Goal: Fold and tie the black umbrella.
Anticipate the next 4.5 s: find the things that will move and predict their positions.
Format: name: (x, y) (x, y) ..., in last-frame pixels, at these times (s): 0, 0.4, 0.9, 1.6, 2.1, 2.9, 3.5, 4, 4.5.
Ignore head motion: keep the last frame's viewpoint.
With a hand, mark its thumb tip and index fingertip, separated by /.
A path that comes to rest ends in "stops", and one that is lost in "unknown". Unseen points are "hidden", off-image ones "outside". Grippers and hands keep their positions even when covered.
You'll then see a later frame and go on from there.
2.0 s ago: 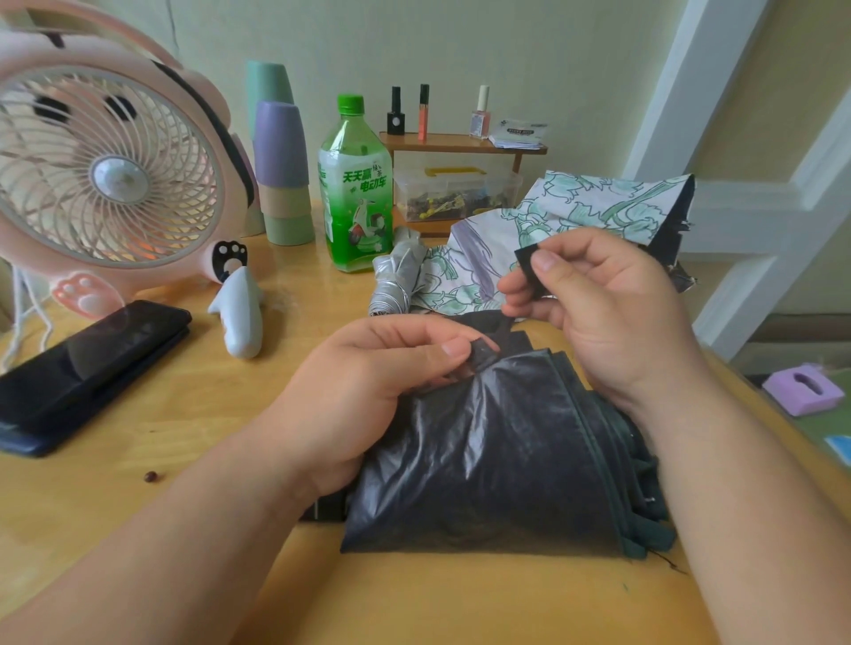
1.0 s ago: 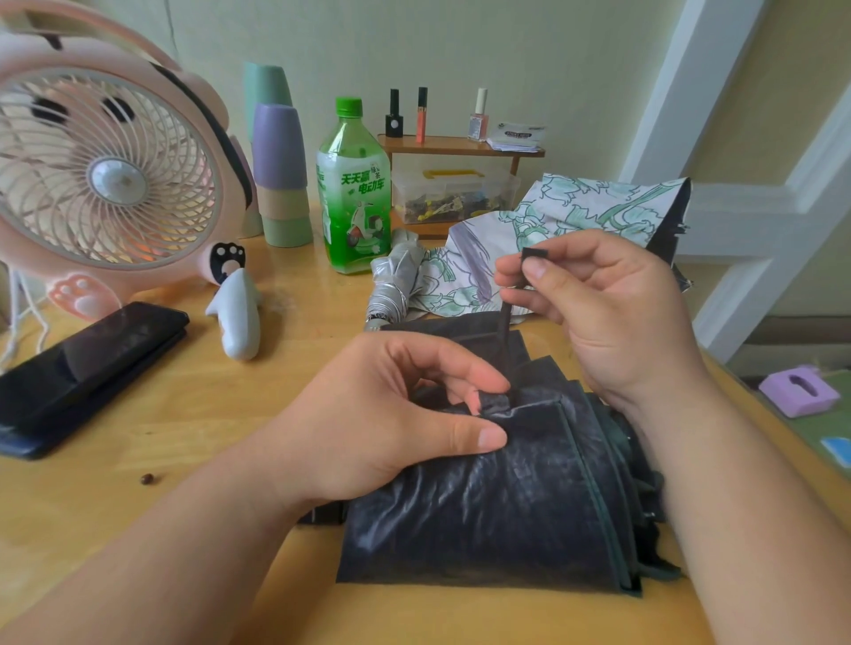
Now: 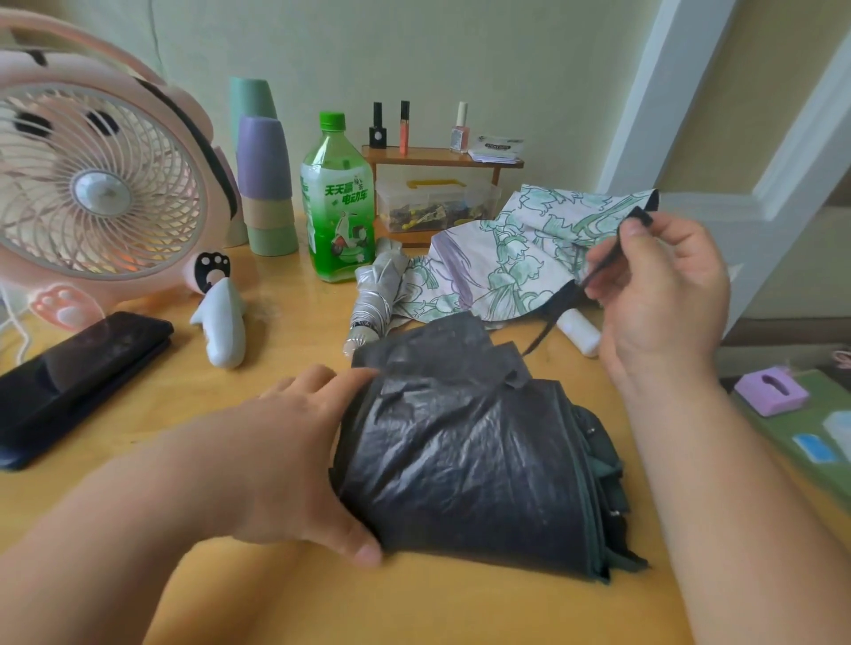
black folding umbrella: (476, 450) (477, 428) (455, 417) (466, 371) (446, 443) (426, 403) (428, 391) (439, 388) (431, 416)
left hand: (393, 575)/(391, 356) (405, 488)/(388, 363) (392, 398)/(373, 350) (355, 429)/(382, 359) (342, 442)/(372, 389) (355, 367)/(386, 398) (380, 428)/(373, 405) (375, 455)/(367, 366) (335, 420)/(359, 371)
right hand: (626, 225)/(632, 223) (662, 218)/(642, 216) (504, 449)/(509, 329) (561, 405)/(608, 279) (645, 572)/(559, 505) (488, 416)/(478, 399) (447, 296)/(423, 328) (471, 298)/(449, 316) (435, 538)/(432, 466)

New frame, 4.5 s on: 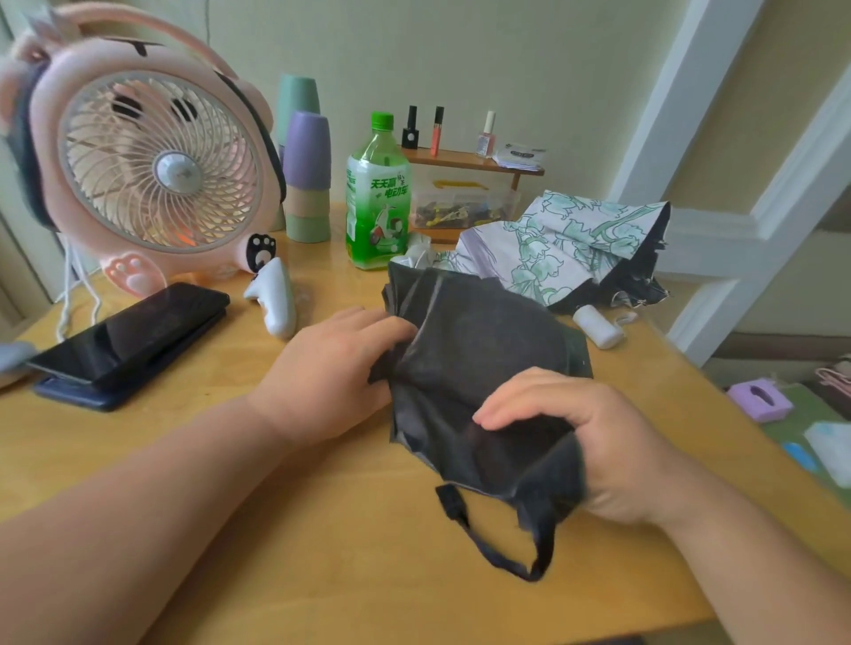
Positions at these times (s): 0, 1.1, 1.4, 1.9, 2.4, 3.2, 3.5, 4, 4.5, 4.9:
black folding umbrella: (481, 379) (500, 409) (481, 397) (484, 401) (481, 412) (472, 418) (475, 417) (479, 404) (487, 407) (501, 410)
left hand: (392, 382)/(415, 341) (480, 476)/(480, 333) (427, 313)/(413, 334) (422, 309)/(397, 303) (420, 488)/(407, 483) (423, 479)/(410, 505) (423, 479)/(392, 472) (417, 343)/(393, 347) (444, 325)/(427, 296) (483, 316)/(464, 321)
right hand: (491, 473)/(482, 420) (488, 471)/(461, 383) (533, 575)/(460, 454) (606, 538)/(586, 526) (439, 391)/(438, 348) (427, 392)/(431, 324) (429, 399)/(430, 328) (484, 335)/(501, 292) (556, 319)/(564, 283) (573, 304)/(584, 272)

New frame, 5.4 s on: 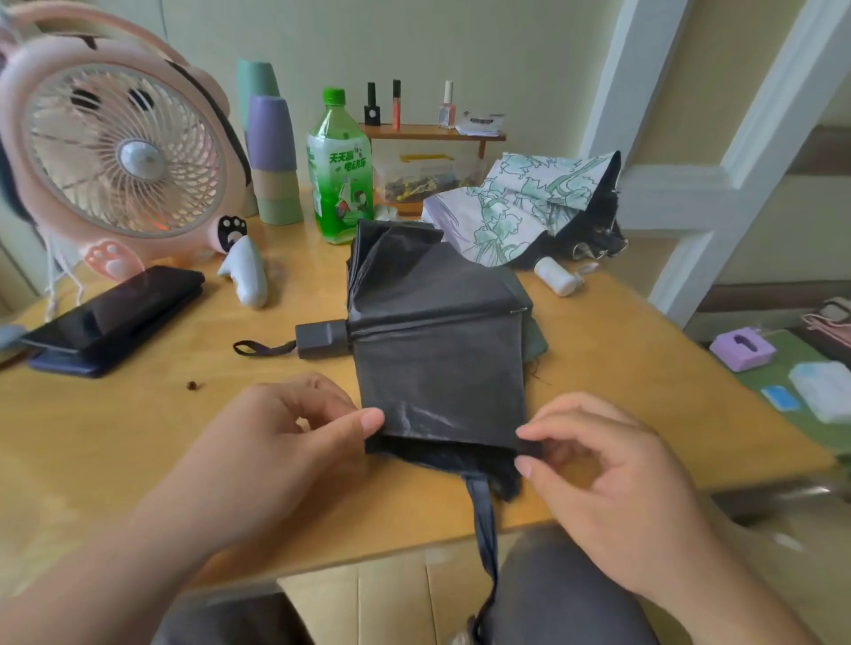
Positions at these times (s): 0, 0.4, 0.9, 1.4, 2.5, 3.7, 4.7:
left hand: (383, 413)/(360, 445) (381, 401)/(347, 383) (391, 418)/(381, 392) (372, 436)/(383, 415) (394, 386)/(389, 375) (374, 294)/(366, 296) (390, 428)/(390, 398)
right hand: (519, 465)/(516, 441) (528, 415)/(531, 376) (510, 413)/(510, 369) (504, 447)/(493, 416) (484, 421)/(453, 408) (508, 239)/(511, 210) (524, 408)/(520, 314)

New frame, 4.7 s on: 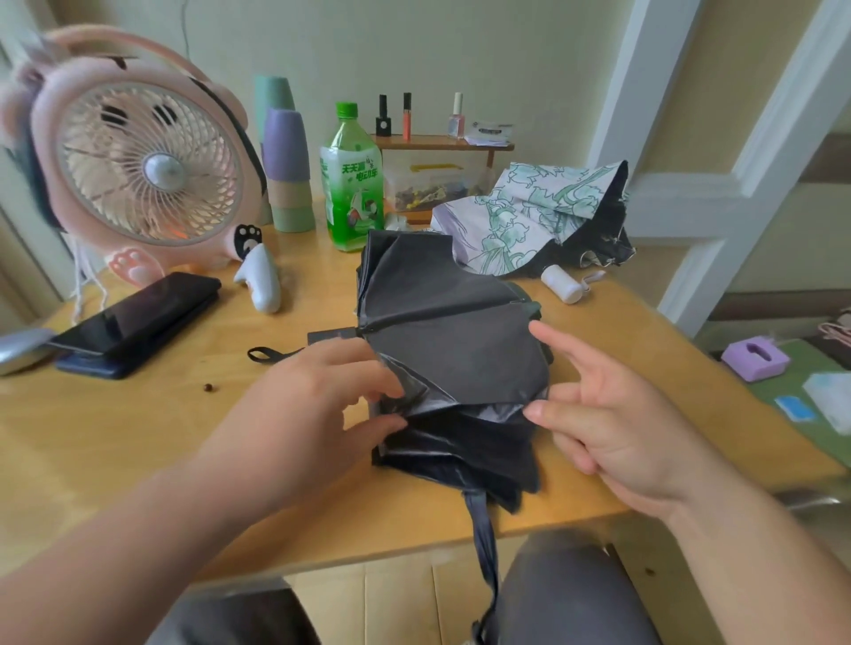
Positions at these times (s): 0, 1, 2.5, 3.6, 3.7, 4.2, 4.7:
left hand: (398, 429)/(399, 401) (401, 418)/(385, 425) (379, 486)/(397, 460) (418, 321)/(401, 296) (429, 347)/(411, 292) (403, 362)/(401, 368) (440, 385)/(431, 365)
right hand: (529, 413)/(526, 321) (511, 453)/(502, 441) (494, 466)/(461, 408) (505, 328)/(520, 248) (506, 330)/(530, 231) (502, 388)/(482, 289) (489, 406)/(456, 300)

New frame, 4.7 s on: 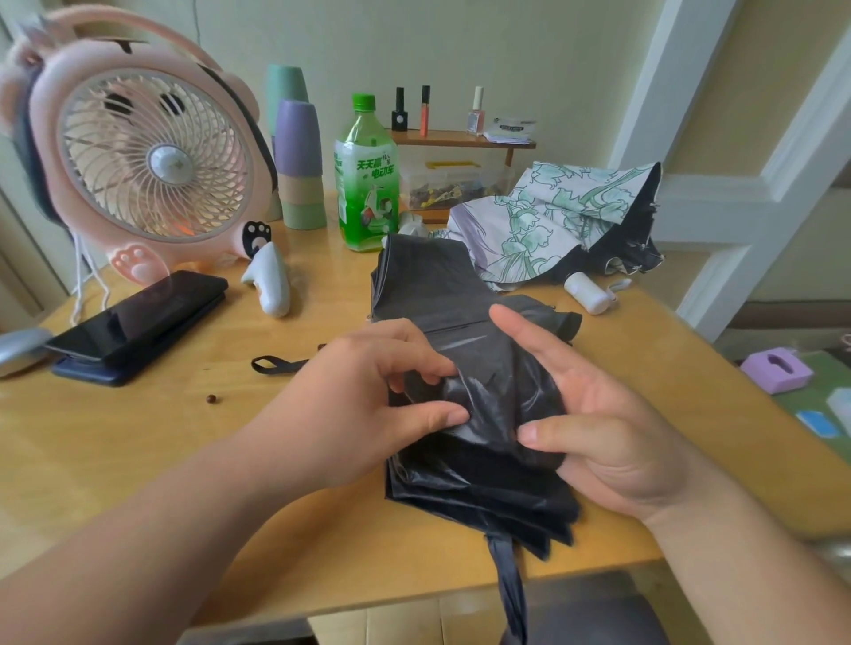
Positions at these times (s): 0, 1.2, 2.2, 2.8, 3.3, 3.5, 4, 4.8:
left hand: (467, 412)/(456, 389) (449, 431)/(388, 451) (475, 477)/(508, 408) (420, 368)/(403, 372) (416, 300)/(385, 272) (400, 292)/(383, 263) (429, 369)/(412, 369) (421, 489)/(430, 405)
right hand: (518, 435)/(485, 317) (562, 464)/(540, 435) (566, 401)/(551, 381) (559, 488)/(508, 523) (532, 549)/(496, 561) (560, 553)/(517, 579) (604, 374)/(596, 319) (546, 472)/(541, 451)

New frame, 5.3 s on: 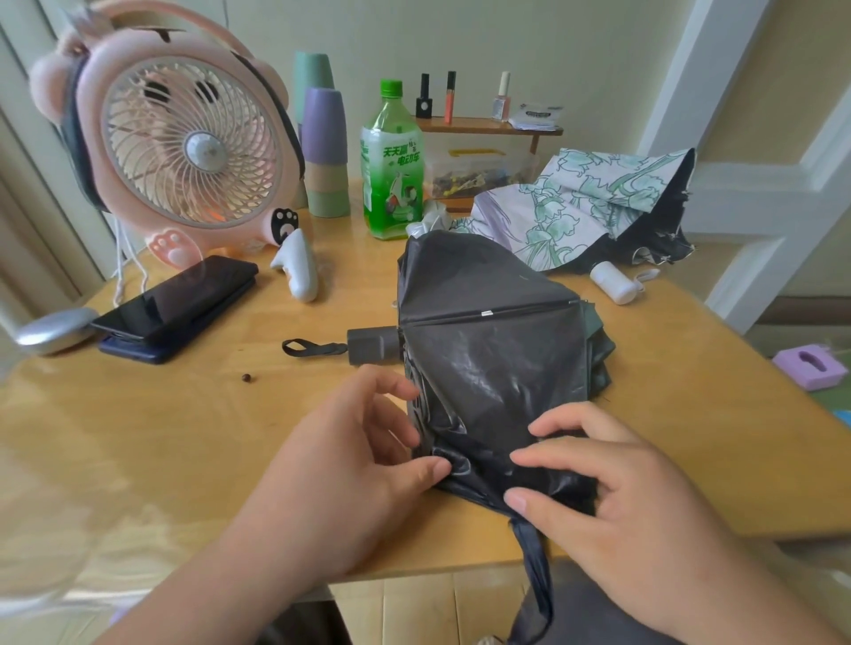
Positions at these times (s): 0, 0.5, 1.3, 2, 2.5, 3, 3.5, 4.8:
black folding umbrella: (495, 352) (494, 355) (495, 357) (495, 358) (496, 358) (503, 350) (500, 348) (496, 371)
left hand: (444, 464)/(421, 402) (450, 439)/(432, 386) (454, 480)/(433, 494) (451, 432)/(444, 425) (438, 457)/(454, 462) (537, 415)/(523, 387) (523, 473)/(536, 385) (469, 467)/(424, 314)
right hand: (507, 503)/(505, 472) (531, 524)/(535, 499) (559, 509)/(558, 530) (548, 507)/(552, 530) (566, 501)/(566, 508) (565, 497)/(561, 482) (517, 401)/(495, 329) (563, 360)/(581, 252)

